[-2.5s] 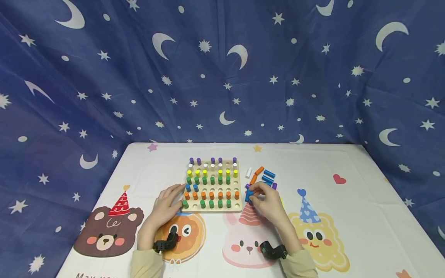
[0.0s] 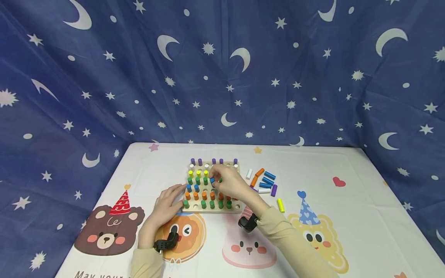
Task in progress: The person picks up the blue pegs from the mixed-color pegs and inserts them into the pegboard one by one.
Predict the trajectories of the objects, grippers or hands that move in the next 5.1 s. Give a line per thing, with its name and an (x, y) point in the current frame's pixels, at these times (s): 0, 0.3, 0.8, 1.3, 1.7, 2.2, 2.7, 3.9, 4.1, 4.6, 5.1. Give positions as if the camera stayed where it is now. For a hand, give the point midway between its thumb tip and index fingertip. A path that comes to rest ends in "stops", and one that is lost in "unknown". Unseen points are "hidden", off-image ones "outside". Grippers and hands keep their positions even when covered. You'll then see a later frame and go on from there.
blue peg: (213, 181) (208, 182) (206, 184) (205, 185) stops
right hand: (211, 181) (208, 182) (205, 184) (204, 185) (202, 185) (203, 187) (203, 186) (210, 184) (216, 184) (229, 176) (242, 171)

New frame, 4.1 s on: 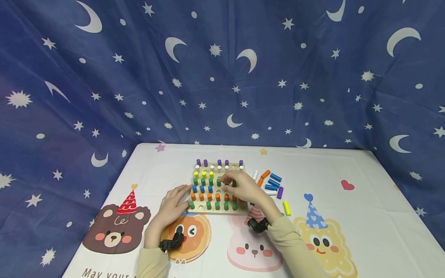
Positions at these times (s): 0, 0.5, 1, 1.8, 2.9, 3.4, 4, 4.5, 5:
blue peg: (275, 178) (275, 178) hidden hidden (273, 175) (273, 175) (272, 174) (269, 170) (264, 167)
right hand: (221, 185) (234, 177) (247, 172) (269, 170) (273, 173) (271, 175) (271, 174) (269, 171) (263, 168)

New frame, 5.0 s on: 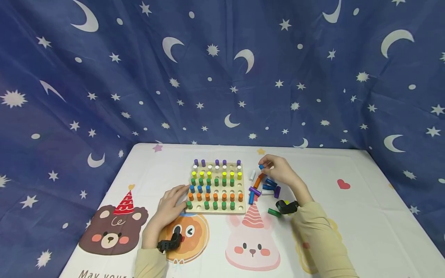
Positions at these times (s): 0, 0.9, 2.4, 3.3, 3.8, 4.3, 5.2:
blue peg: (261, 167) (247, 171) (221, 181) (217, 186) stops
right hand: (260, 168) (245, 172) (220, 181) (216, 186) stops

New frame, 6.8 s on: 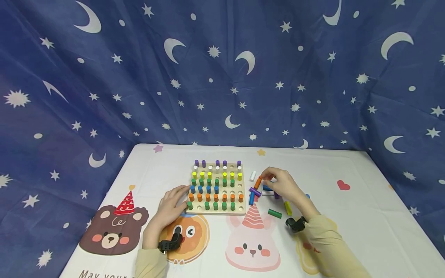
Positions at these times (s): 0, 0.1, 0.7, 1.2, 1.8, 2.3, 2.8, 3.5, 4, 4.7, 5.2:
blue peg: hidden hidden (268, 182) (269, 182) (269, 182) (269, 182) (267, 179) (262, 177) (254, 178) (241, 181) (233, 182)
right hand: (261, 180) (264, 179) (267, 178) (267, 180) (266, 182) (267, 181) (267, 179) (261, 178) (254, 178) (240, 181) (232, 183)

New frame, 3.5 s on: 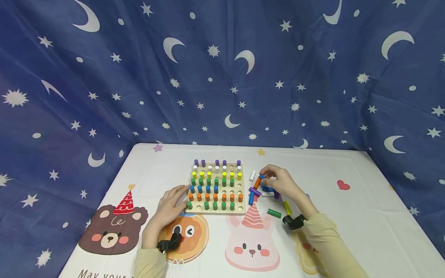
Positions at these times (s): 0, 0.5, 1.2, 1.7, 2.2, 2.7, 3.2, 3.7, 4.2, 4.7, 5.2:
blue peg: (261, 177) (254, 177) (241, 180) (233, 182) (228, 185) (225, 186) stops
right hand: (261, 178) (253, 178) (240, 181) (231, 183) (227, 185) (224, 187) (223, 188) (223, 188) (223, 188) (225, 187) (233, 185)

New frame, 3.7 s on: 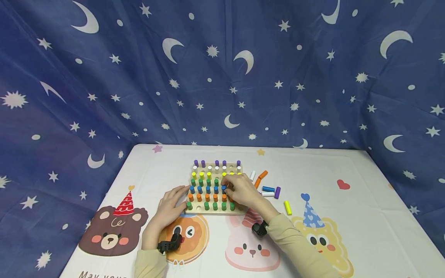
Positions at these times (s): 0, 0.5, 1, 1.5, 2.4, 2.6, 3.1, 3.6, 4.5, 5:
right hand: (223, 188) (223, 188) (225, 187) (233, 185) (253, 184) (257, 185) (263, 186) stops

